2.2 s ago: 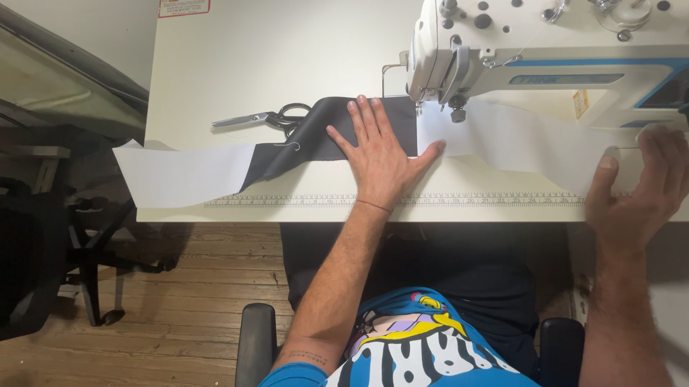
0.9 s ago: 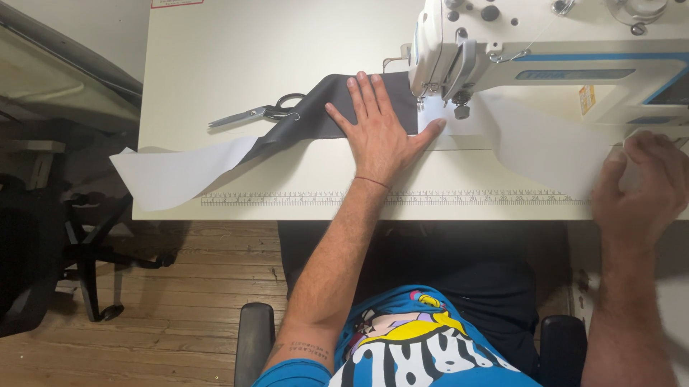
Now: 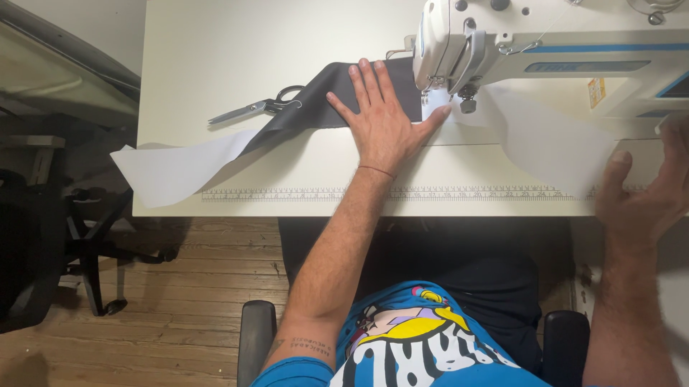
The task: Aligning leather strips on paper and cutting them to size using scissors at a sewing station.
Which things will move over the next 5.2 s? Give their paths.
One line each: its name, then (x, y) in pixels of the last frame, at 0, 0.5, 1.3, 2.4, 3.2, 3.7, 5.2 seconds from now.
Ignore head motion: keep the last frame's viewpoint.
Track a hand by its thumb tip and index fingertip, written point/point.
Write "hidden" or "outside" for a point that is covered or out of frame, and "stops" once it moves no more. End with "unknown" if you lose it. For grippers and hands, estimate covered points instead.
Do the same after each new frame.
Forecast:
long black strip with white ends: (321, 99) (322, 90) (320, 88) (328, 91) (324, 147) (328, 167) (319, 199)
black-handled scissors: (265, 105) (265, 105) (265, 105) (265, 105) (265, 105) (265, 105) (247, 108)
left hand: (450, 109)/(375, 61) (452, 100)/(376, 51) (456, 99)/(376, 43) (451, 129)/(401, 61) (429, 130)/(374, 88) (417, 135)/(364, 105) (231, 119)/(229, 114)
right hand: (626, 154)/(668, 127) (627, 153)/(666, 127) (633, 154)/(651, 137) (521, 176)/(539, 137) (488, 91)/(502, 83) (427, 162)/(426, 146) (411, 203)/(407, 171)

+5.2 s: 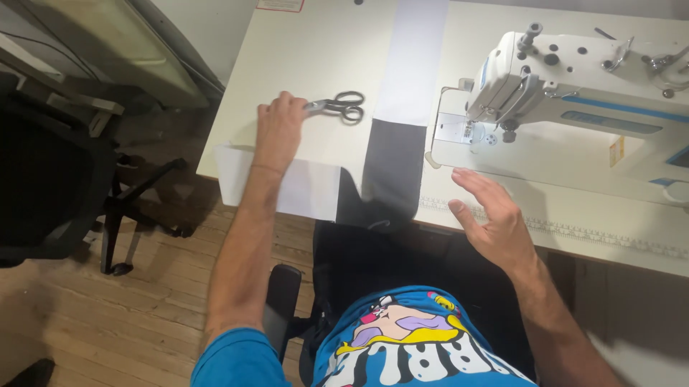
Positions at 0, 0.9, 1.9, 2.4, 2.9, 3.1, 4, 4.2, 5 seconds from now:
long black strip with white ends: (385, 199) (385, 199) (385, 196) (377, 203) (379, 203) (370, 203) (366, 208) (364, 205) (374, 204)
black-handled scissors: (320, 106) (453, 213) (454, 173) (451, 181) (412, 120) (400, 121) (402, 124) (404, 122) (395, 180)
left hand: (305, 112)/(304, 108) (434, 194)/(437, 184) (415, 109)/(398, 119) (411, 121)/(396, 114) (383, 130)/(372, 112) (362, 137)/(355, 127) (357, 137)/(356, 116) (367, 140)/(362, 96) (352, 134)/(347, 127)
right hand: (450, 206)/(452, 179) (452, 238)/(454, 227) (455, 177)/(456, 216) (449, 194)/(466, 230) (396, 146)/(404, 170) (385, 141)/(395, 168) (391, 140)/(395, 167) (392, 139)/(397, 166) (418, 172)/(402, 219)

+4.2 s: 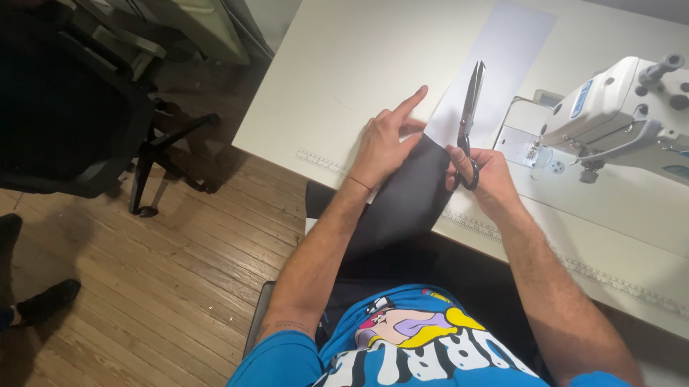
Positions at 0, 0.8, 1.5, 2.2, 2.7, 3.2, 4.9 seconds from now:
long black strip with white ends: (401, 207) (412, 209) (414, 204) (420, 205) (421, 207) (392, 212) outside
black-handled scissors: (466, 128) (442, 191) (434, 185) (438, 173) (512, 169) (432, 211) hidden
left hand: (418, 137)/(423, 88) (404, 130)/(401, 121) (406, 131)/(404, 123) (409, 135)/(410, 130) (437, 143)/(409, 110) (455, 86)/(452, 64) outside
right hand: (447, 144)/(445, 172) (470, 187)/(439, 232) (453, 182)/(439, 227) (451, 170)/(446, 219) (460, 200)/(475, 206) (408, 239)/(420, 219) unknown

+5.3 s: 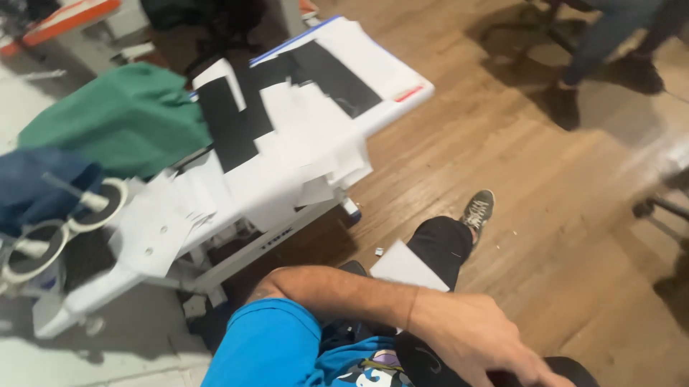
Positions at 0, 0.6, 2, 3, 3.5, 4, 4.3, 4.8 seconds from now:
long black strip with white ends: (433, 363) (433, 280) (365, 211) (353, 204) (284, 105) (280, 110) stops
black leather strip: (331, 78) (331, 78) (331, 78) (331, 78) (331, 78) (331, 78) (345, 74) (412, 160)
left hand: outside/(508, 382) (402, 199)/(414, 167) (253, 224)/(236, 238) (264, 67)/(260, 52) (228, 2)/outside (334, 114)/(316, 84) (389, 123)/(379, 97) (407, 117)/(422, 104)

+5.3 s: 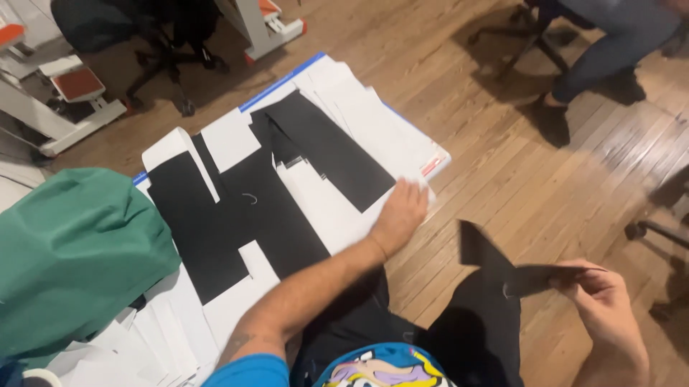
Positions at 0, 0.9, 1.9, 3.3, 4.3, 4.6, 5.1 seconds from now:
black leather strip: (517, 282) (505, 219) (462, 274) outside outside outside outside
white strip: (377, 124) (544, 173) (489, 253) hidden hidden outside outside
left hand: (418, 205)/(424, 188) (539, 231)/(530, 188) (470, 275)/(464, 262) outside outside outside outside
right hand: (555, 280)/(548, 278) (531, 204)/(538, 199) outside outside outside outside outside

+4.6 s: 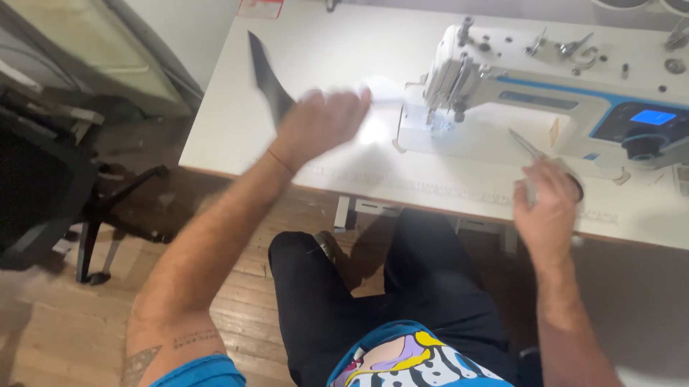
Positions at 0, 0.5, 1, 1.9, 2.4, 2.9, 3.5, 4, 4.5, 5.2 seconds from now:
black leather strip: (278, 97) (332, 133) (264, 150) (271, 115) (268, 118) (269, 122) (270, 119) (274, 103) (277, 99) (278, 106)
white strip: (377, 105) (379, 152) (349, 154) (352, 142) (350, 144) (350, 145) (350, 142) (351, 128) (352, 127) (349, 123)
left hand: (354, 108)/(363, 94) (379, 178)/(386, 166) (334, 167)/(342, 145) (296, 143)/(272, 123) (279, 136)/(273, 139) (281, 137)/(273, 138) (282, 134)/(273, 127) (286, 117)/(277, 111) (287, 114)/(277, 108) (405, 149)/(407, 127)
right hand: (519, 184)/(521, 169) (407, 202)/(412, 173) (404, 197)/(412, 172) (424, 172)/(415, 159) (419, 171)/(412, 159) (425, 169)/(413, 158) (406, 177)/(412, 155) (398, 171)/(413, 143) (398, 169)/(415, 139) (440, 160)/(454, 125)

